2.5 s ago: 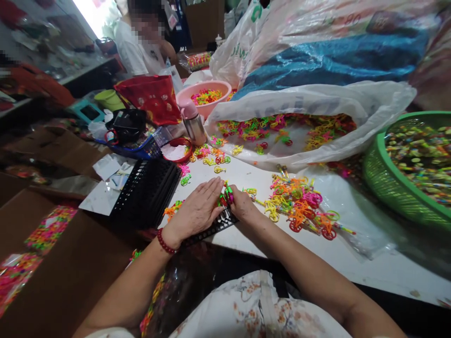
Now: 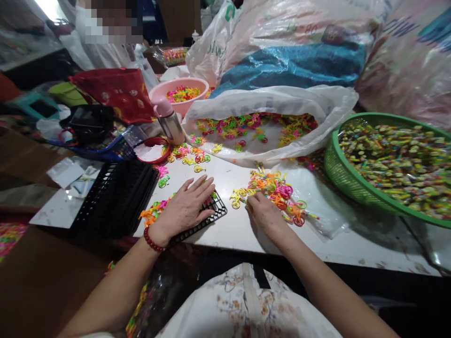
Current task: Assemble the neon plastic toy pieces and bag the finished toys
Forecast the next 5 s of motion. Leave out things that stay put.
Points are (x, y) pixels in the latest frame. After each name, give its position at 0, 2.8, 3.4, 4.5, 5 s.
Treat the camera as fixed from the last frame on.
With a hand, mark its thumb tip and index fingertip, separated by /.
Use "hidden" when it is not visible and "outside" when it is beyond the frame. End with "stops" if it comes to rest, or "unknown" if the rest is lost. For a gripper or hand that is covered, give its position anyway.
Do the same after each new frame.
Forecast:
black plastic grid rack: (199, 212) (213, 207) (210, 215) (209, 206) (209, 206)
yellow and green toy bicycle: hidden hidden hidden (204, 224) (195, 238)
left hand: (213, 210)/(217, 187) (227, 193)/(227, 169) (202, 206)/(200, 183) (175, 237)/(176, 221) (193, 252)/(193, 246)
right hand: (251, 204)/(250, 206) (271, 199)/(267, 200) unknown

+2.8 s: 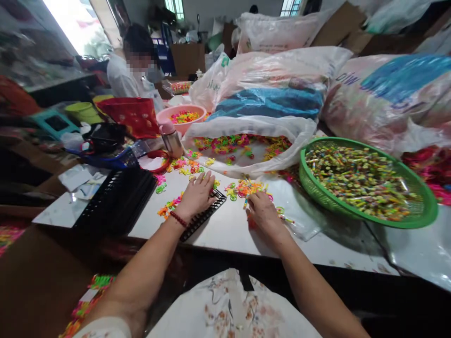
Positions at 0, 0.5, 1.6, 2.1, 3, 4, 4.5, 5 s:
black plastic grid rack: (201, 210) (196, 212) (197, 207) (197, 207) (195, 205) (203, 202) (200, 201) (196, 200)
yellow and green toy bicycle: hidden hidden (192, 224) (183, 234) (191, 226) (189, 229) (185, 230) (180, 230)
left hand: (214, 198)/(214, 177) (190, 204)/(189, 184) (165, 232)/(167, 216) (180, 244)/(180, 239) (172, 224)/(177, 207) (175, 221)/(181, 212) unknown

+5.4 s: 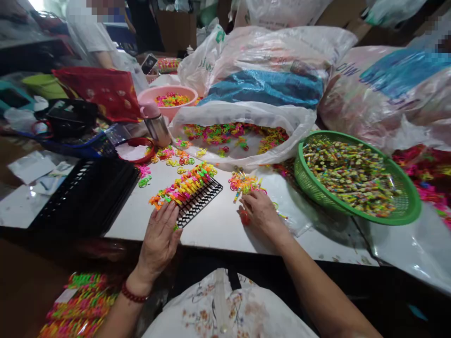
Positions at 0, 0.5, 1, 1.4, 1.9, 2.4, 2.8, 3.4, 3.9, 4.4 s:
yellow and magenta toy bicycle: hidden (237, 187) (209, 201) (184, 217) (183, 224) (182, 227) (180, 224) hidden hidden hidden
orange and red toy bicycle: hidden hidden (246, 210) (246, 210) (246, 210) (248, 211) (240, 211) (185, 214) (184, 220) (186, 220)
left hand: (180, 228)/(181, 210) (179, 228)/(180, 208) (172, 227)/(168, 205) (172, 226)/(165, 204) (176, 228)/(178, 206) (180, 231)/(185, 212) (180, 228)/(183, 207) (176, 227)/(175, 203) (180, 228)/(183, 206) (184, 227)/(186, 207)
right hand: (242, 202)/(241, 205) (242, 194)/(241, 192) (201, 208)/(203, 207) (178, 223)/(180, 226) (178, 224)/(175, 225) (250, 218)/(248, 216) (235, 217)/(230, 211) (186, 222)/(178, 215) (184, 223)/(179, 220) (232, 217)/(227, 212)

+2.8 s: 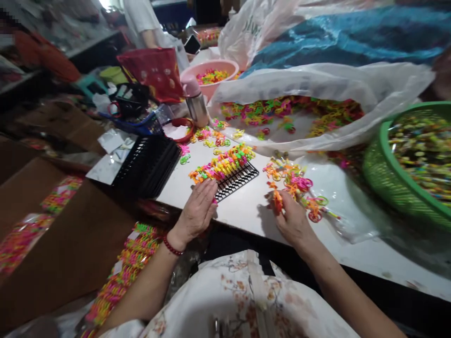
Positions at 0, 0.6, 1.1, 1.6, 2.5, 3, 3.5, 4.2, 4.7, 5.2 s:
orange and red toy bicycle: (278, 200) (218, 194) (217, 199) (220, 200) (218, 199) (213, 199) hidden hidden hidden hidden
orange and red toy bicycle: (314, 208) (314, 208) (314, 208) (314, 208) (271, 192) (224, 191) (223, 195) stops
orange and yellow toy bicycle: hidden hidden hidden hidden hidden hidden hidden (288, 194) (293, 187) (288, 183)
left hand: (214, 206)/(218, 186) (210, 204)/(211, 182) (214, 206)/(218, 186) (217, 205)/(221, 187) (216, 206)/(218, 184) (214, 207)/(213, 183) (219, 201)/(226, 182) (220, 201)/(231, 188) (220, 199)/(226, 193) (219, 198)/(229, 188)
right hand: (271, 205)/(265, 198) (218, 201)/(211, 194) (217, 202)/(213, 199) (268, 204)/(262, 199) (259, 195)/(260, 195) (217, 193)/(217, 196) (217, 201)/(216, 196) (295, 204)/(296, 199) (283, 190)/(281, 190) (295, 187)/(289, 181)

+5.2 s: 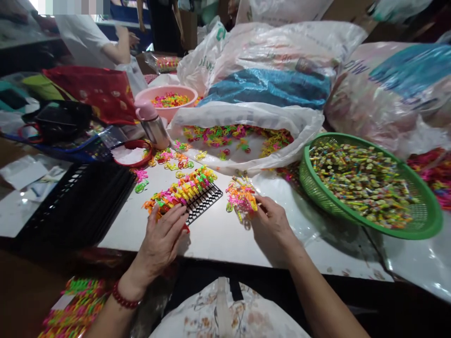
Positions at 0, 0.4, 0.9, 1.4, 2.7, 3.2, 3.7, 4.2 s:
orange and yellow toy bicycle: (248, 202) (202, 214) (193, 219) (189, 222) (186, 224) hidden hidden hidden
pink toy bicycle: hidden (232, 200) (232, 200) (232, 200) (213, 207) (195, 212) (194, 219) (193, 220)
left hand: (181, 230)/(192, 218) (181, 229)/(186, 207) (184, 228)/(191, 206) (186, 226)/(190, 204) (183, 224)/(192, 203) (184, 225)/(194, 203) (188, 224)/(198, 204) (189, 225)/(197, 207)
right hand: (254, 206)/(249, 200) (194, 219)/(196, 220) (190, 224)/(182, 218) (187, 223)/(182, 219) (198, 216)/(203, 214) (188, 217)/(187, 216) (190, 221)/(189, 219) (187, 220)/(186, 218)

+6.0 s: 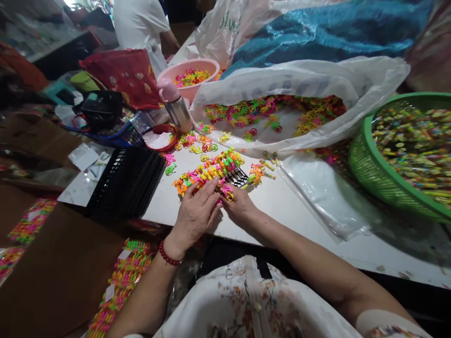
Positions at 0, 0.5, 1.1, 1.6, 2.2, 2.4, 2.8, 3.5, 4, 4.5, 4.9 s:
orange and green toy bicycle: (254, 178) (254, 178) (258, 177) (251, 186) (229, 191) (228, 190) (229, 188) (227, 192) hidden hidden hidden
orange toy bicycle with yellow wheels: hidden hidden hidden (260, 169) (260, 169) (260, 169) (260, 169) (260, 169) (261, 172) (236, 183) (231, 188)
left hand: (219, 204)/(222, 195) (221, 204)/(226, 185) (223, 207)/(230, 192) (223, 202)/(227, 193) (221, 202)/(227, 189) (221, 202)/(226, 189) (222, 198)/(227, 177) (222, 196)/(226, 177) (224, 198)/(231, 183) (225, 201)/(229, 178) (227, 197)/(231, 175)
right hand: (218, 194)/(218, 192) (219, 199)/(215, 196) (250, 193)/(251, 190) (245, 195)/(245, 194) (224, 196)/(224, 199) (224, 195)/(224, 199) (225, 194)/(222, 193) (222, 195)/(219, 194) (270, 175)/(268, 179) (228, 188)/(226, 188) (227, 194)/(224, 193)

